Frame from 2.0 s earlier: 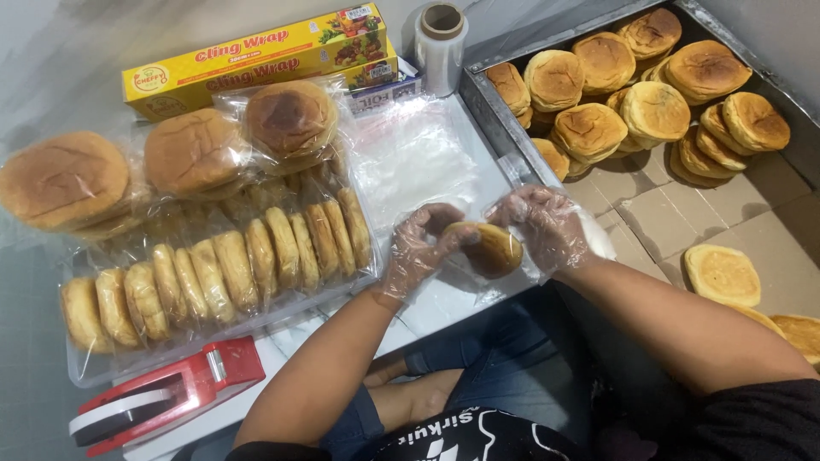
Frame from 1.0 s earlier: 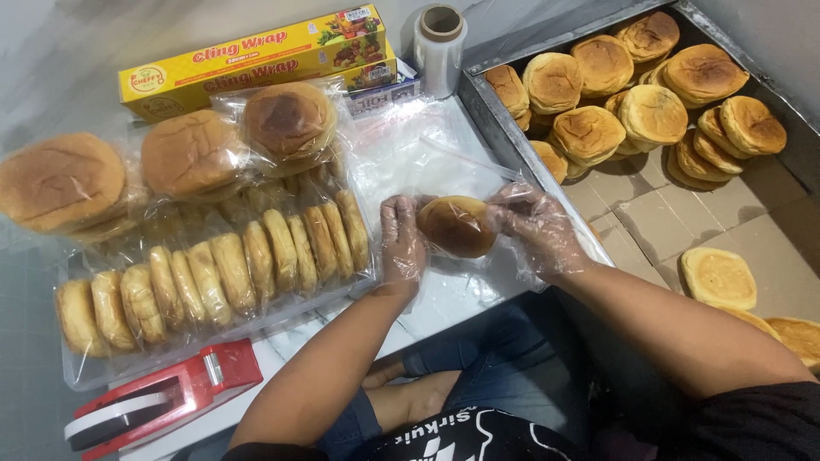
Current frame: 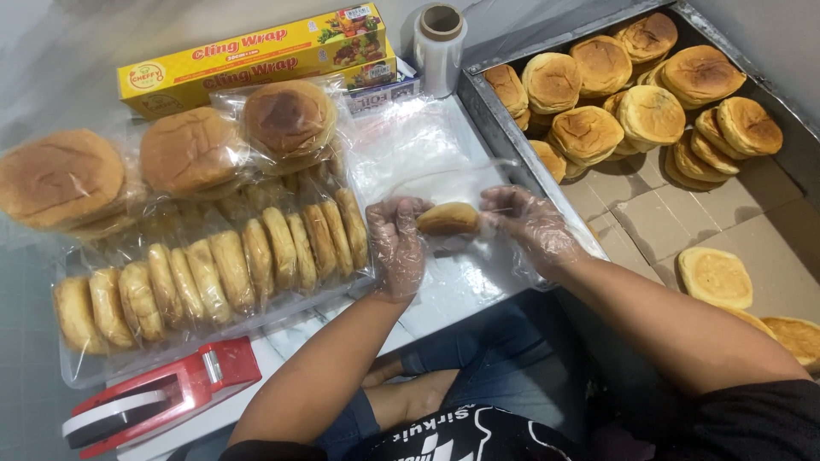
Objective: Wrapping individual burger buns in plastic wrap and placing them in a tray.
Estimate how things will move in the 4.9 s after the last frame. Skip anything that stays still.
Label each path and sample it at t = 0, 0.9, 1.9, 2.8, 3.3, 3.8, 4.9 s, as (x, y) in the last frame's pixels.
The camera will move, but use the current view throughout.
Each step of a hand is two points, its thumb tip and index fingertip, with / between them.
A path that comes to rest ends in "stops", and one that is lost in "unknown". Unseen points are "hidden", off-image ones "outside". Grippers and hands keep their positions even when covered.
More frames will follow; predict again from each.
burger bun in clear plastic bag: (448, 220) (448, 218) (466, 207) (467, 232) (454, 243) (481, 190) (468, 236)
left hand: (406, 198)/(409, 204) (403, 195)/(405, 202) (413, 205)/(421, 204) (415, 217)/(401, 201) (419, 222)/(404, 202) (466, 234)/(386, 182) (474, 229)/(461, 216)
right hand: (476, 215)/(482, 187) (494, 209)/(496, 171) (519, 181)/(526, 179) (510, 197)/(524, 162) (463, 256)/(448, 221) (466, 206)/(486, 180) (503, 188)/(506, 173)

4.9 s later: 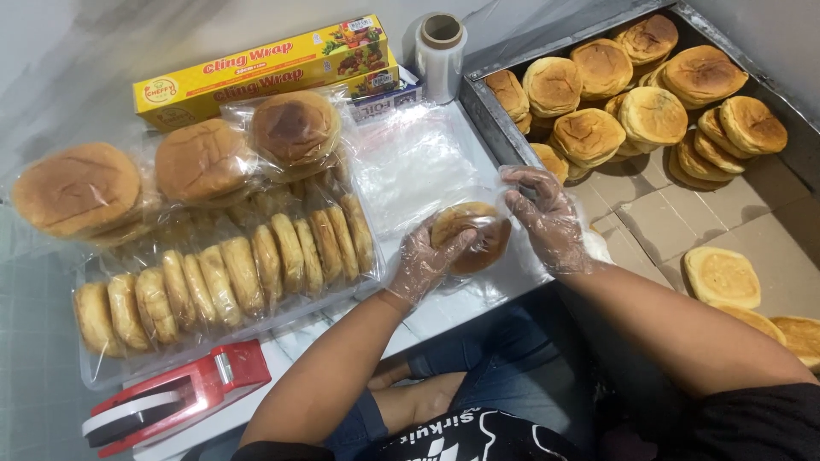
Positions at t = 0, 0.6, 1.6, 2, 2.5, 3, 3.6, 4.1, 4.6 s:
burger bun in clear plastic bag: (470, 237) (478, 243) (475, 241) (476, 240) (450, 215) (453, 218) (461, 204) (459, 200) (449, 195)
left hand: (476, 229)/(463, 217) (486, 234)/(470, 221) (478, 232)/(464, 224) (480, 232)/(466, 228) (448, 207)/(448, 198) (443, 202)/(443, 205) (461, 217)/(436, 190) (446, 212)/(428, 192) (436, 208)/(416, 192)
right hand: (503, 188)/(507, 175) (510, 186)/(510, 186) (503, 192)/(511, 166) (518, 178)/(516, 165) (474, 233)/(482, 190) (457, 255)/(457, 210) (486, 203)/(490, 181) (529, 176)/(527, 182) (477, 237)/(483, 198)

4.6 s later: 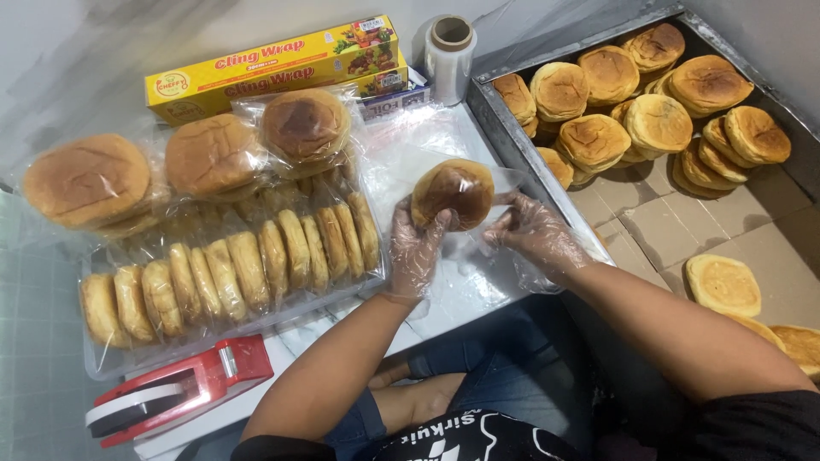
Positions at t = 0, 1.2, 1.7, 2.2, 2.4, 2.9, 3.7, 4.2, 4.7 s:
burger bun in clear plastic bag: (454, 196) (469, 237) (472, 242) (481, 252) (484, 253) (453, 222) (398, 231) (155, 304) (134, 296)
left hand: (441, 208)/(421, 192) (468, 218)/(461, 208) (475, 221)/(466, 215) (490, 238)/(478, 230) (489, 235)/(477, 228) (441, 203)/(439, 205) (382, 259)/(379, 241) (149, 328)/(158, 318) (134, 334)/(94, 312)
right hand: (481, 238)/(487, 200) (496, 211)/(503, 184) (519, 181)/(522, 164) (506, 200)/(514, 180) (515, 194)/(520, 177) (462, 257)/(462, 215) (539, 199)/(498, 184) (520, 200)/(489, 194) (521, 201)/(489, 196)

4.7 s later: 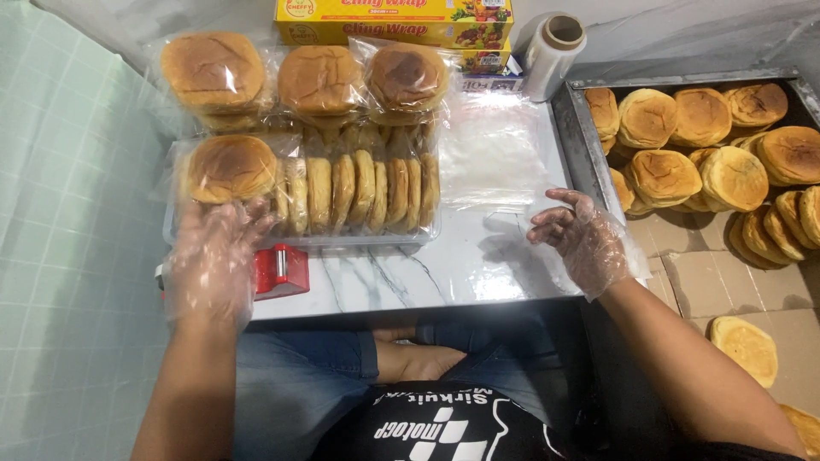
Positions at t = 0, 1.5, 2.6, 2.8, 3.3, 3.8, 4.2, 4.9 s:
left hand: (226, 201)/(194, 174) (439, 311)/(462, 297) (459, 177)/(474, 161) (471, 178)/(481, 158) (474, 180)/(482, 156) (474, 179)/(492, 161) (493, 184)/(503, 173) (488, 187)/(497, 168)
right hand: (583, 200)/(550, 190) (535, 223)/(529, 212) (574, 195)/(572, 186) (574, 197)/(570, 188) (572, 199)/(568, 189) (566, 204)/(564, 189) (568, 204)/(572, 185) (588, 198)/(599, 178)

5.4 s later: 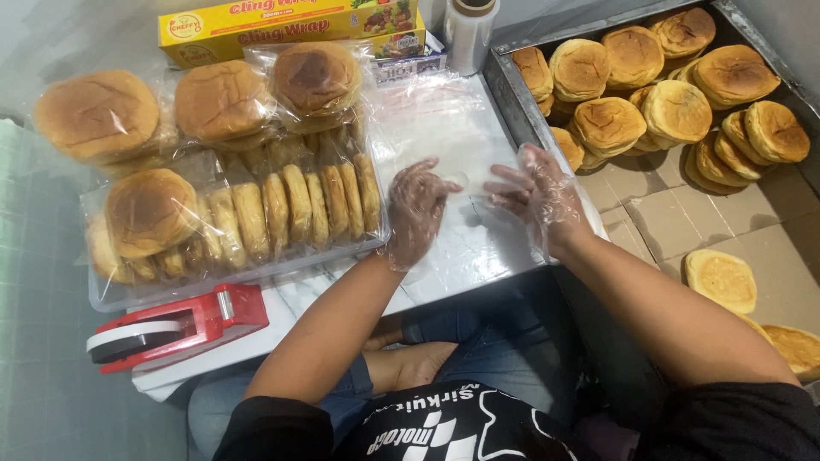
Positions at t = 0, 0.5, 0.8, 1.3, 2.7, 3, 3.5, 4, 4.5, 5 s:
empty clear plastic bag: (451, 147) (504, 170) (484, 215) (469, 246) (460, 248) (459, 249) (464, 253) (467, 255) (474, 262) (491, 276)
left hand: (447, 182)/(452, 184) (437, 224)/(421, 155) (451, 211)/(436, 160) (459, 228)/(468, 209) (467, 209)/(477, 205) (472, 210)/(474, 203) (463, 204)/(467, 199) (467, 209)/(466, 195) (454, 204)/(459, 200) (452, 223)/(449, 215)
right hand: (526, 158)/(527, 145) (551, 176)/(547, 133) (522, 191)/(521, 148) (468, 231)/(464, 201) (465, 226)/(467, 211) (470, 233)/(465, 200) (478, 216)/(479, 185) (479, 211)/(474, 182) (480, 231)/(479, 182) (512, 205)/(506, 162)

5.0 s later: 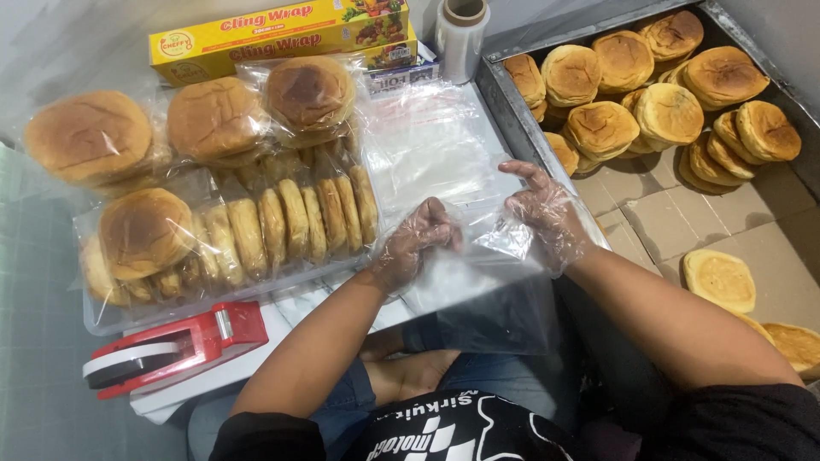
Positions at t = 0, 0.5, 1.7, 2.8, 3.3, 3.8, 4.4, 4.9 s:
empty clear plastic bag: (489, 279) (491, 269) (488, 230) (494, 230) (473, 242) (470, 245) (477, 238) (482, 235)
left hand: (449, 228)/(447, 220) (462, 216)/(457, 202) (445, 216)/(458, 202) (469, 243)/(395, 178) (458, 219)/(469, 205) (482, 248)/(490, 236) (461, 234)/(477, 218) (444, 214)/(453, 187)
right hand: (508, 208)/(501, 166) (525, 182)/(526, 145) (511, 210)/(562, 148) (489, 209)/(489, 193) (490, 249)/(468, 225) (462, 253)/(456, 220) (469, 257)/(453, 223) (555, 199)/(549, 163)

